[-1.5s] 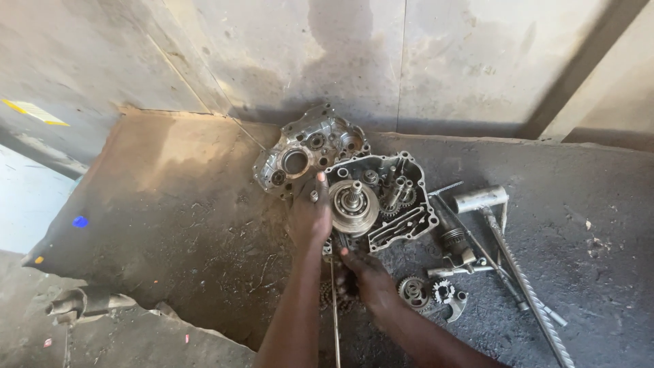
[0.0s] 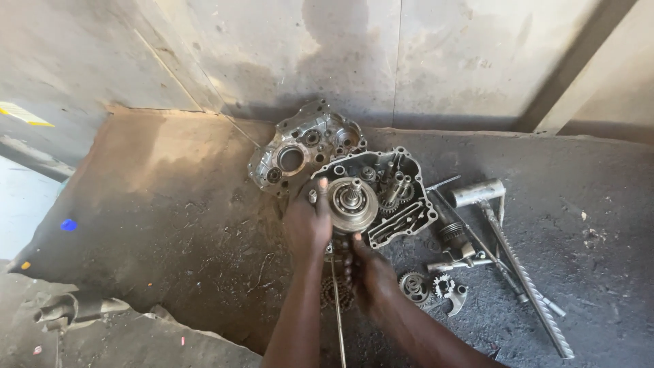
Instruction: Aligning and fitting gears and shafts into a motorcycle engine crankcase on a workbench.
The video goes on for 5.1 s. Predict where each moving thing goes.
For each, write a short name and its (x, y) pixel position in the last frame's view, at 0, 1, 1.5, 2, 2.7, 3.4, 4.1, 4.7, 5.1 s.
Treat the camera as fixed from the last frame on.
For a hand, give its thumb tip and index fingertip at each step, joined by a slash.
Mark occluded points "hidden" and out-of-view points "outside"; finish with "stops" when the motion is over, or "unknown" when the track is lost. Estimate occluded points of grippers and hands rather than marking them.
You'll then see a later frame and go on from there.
open crankcase half with gear shafts: (366, 201) (371, 199) (369, 204) (371, 208) (374, 201) (373, 203) (374, 211) stops
crankshaft with connecting rod: (350, 204) (356, 199) (355, 205) (358, 210) (359, 203) (358, 205) (360, 213) stops
left hand: (323, 180)/(330, 208) (327, 166)/(328, 183) (324, 174)/(330, 186) (327, 180)/(329, 179) (330, 168)/(330, 170) (328, 172)/(327, 174) (328, 183)/(319, 177) (334, 184)/(325, 185) (333, 179)/(325, 190)
right hand: (358, 242)/(346, 248) (350, 235)/(338, 246) (362, 264)/(348, 271) (363, 253)/(351, 264) (350, 244)/(336, 250) (354, 261)/(343, 282) (358, 259)/(351, 272) (394, 283)/(384, 299) (417, 253)/(433, 247)

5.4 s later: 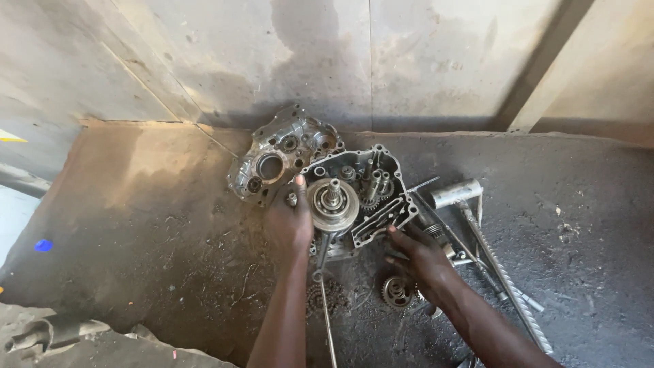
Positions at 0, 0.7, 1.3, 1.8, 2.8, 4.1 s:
left hand: (299, 180)/(302, 192) (291, 194)/(302, 194) stops
right hand: (394, 231)/(402, 227) (342, 259)/(329, 278) (344, 267)/(335, 287) (330, 242)/(326, 261) (321, 276)/(322, 297) (323, 277)/(327, 300)

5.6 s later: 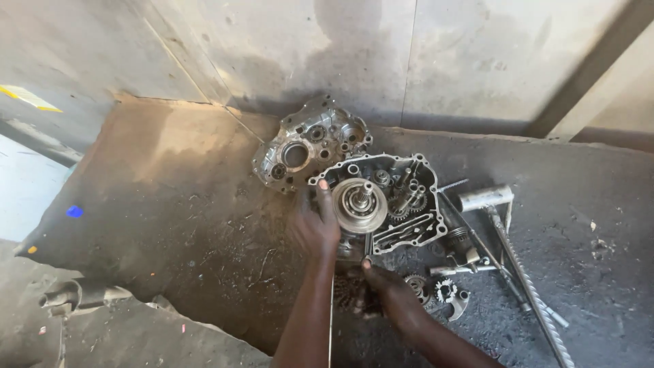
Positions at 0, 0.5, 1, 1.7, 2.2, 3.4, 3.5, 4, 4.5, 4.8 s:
left hand: (323, 186)/(315, 179) (321, 183)/(322, 188) stops
right hand: (368, 263)/(348, 276) (400, 209)/(425, 180) (395, 198)/(401, 169) (401, 193)/(397, 189) (407, 192)/(403, 187) (398, 193)/(401, 187) (398, 195)/(401, 184) (402, 193)/(402, 188) (393, 192)/(398, 182) (398, 190)/(397, 183)

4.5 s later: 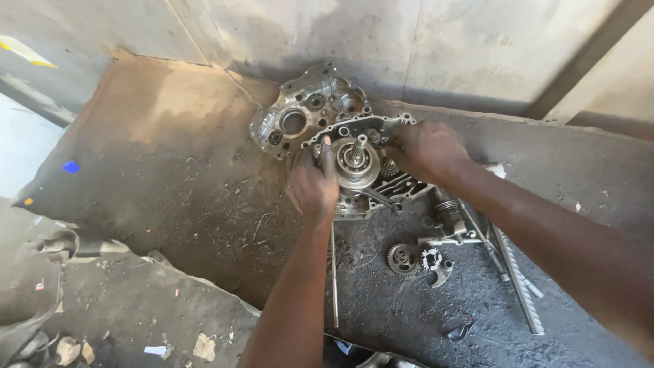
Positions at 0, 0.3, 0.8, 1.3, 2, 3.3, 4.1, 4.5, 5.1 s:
small shiny toothed gear: (431, 259) (431, 259) (431, 259) (431, 259) (431, 259) (451, 229) (438, 121) (414, 133) (410, 151)
left hand: (329, 141)/(323, 154) (326, 140)/(322, 153) (324, 137)/(321, 155) (343, 147)/(305, 124) (362, 146)/(347, 140) (412, 170)/(403, 145) (399, 158)/(410, 110) (341, 116)/(337, 111) (315, 121)/(324, 126)
right hand: (389, 158)/(395, 150) (394, 157)/(393, 152) (381, 156)/(393, 134) (384, 158)/(389, 151) (384, 161)/(388, 156) (455, 201)/(436, 212) (439, 116)/(430, 113) (414, 134)/(402, 131) (405, 169)/(401, 140)

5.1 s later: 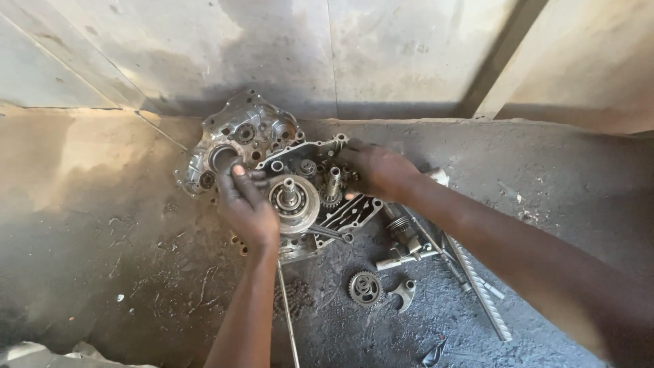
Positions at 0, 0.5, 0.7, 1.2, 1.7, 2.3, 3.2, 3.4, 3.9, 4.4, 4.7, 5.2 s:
open crankcase half with gear shafts: (309, 197) (308, 199) (310, 199) (311, 199) (311, 200) (307, 209) stops
small shiny toothed gear: (350, 178) hidden hidden hidden hidden (354, 193) (357, 201) (357, 202) (356, 199) (375, 172) (376, 176) (377, 170)
left hand: (236, 169)/(250, 171) (236, 172)/(251, 174) (236, 171)/(252, 175) (237, 172)/(250, 178) (239, 172)/(250, 174) (244, 154)/(255, 163) (305, 177)/(289, 164) (301, 179)/(294, 170) (303, 178)/(296, 173) (301, 178)/(296, 176) stops
right hand: (349, 198)/(339, 168) (351, 188)/(335, 175) (348, 192)/(338, 179) (356, 191)/(346, 178) (351, 194)/(341, 177) (359, 211)/(347, 186) (355, 215)/(345, 193) (354, 212)/(344, 197) (353, 217)/(348, 194) (364, 185)/(358, 163) (368, 189)/(363, 164) (357, 188)/(352, 160)

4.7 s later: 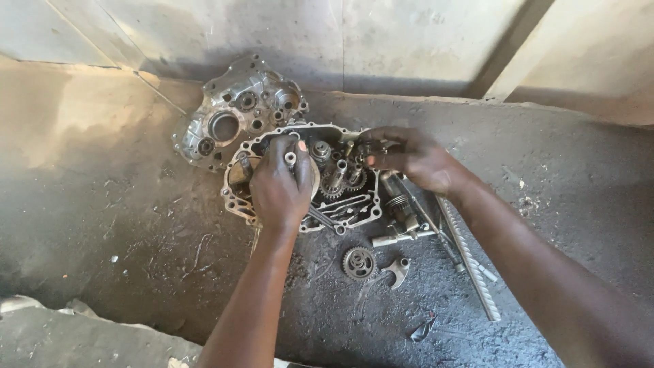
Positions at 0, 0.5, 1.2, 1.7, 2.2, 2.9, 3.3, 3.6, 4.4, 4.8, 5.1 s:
small shiny toothed gear: (376, 150) (378, 144) (357, 170) (356, 173) hidden hidden hidden hidden (384, 150) (363, 158) (357, 174)
right hand: (367, 162)/(363, 138) (356, 160)/(353, 133) (356, 188)/(343, 159) (357, 188)/(345, 166) (361, 191)/(351, 172) (359, 194)/(356, 179) (356, 191)/(350, 174) (355, 193)/(345, 173) (368, 162)/(360, 138) (357, 165)/(344, 145) (351, 192)/(342, 161)

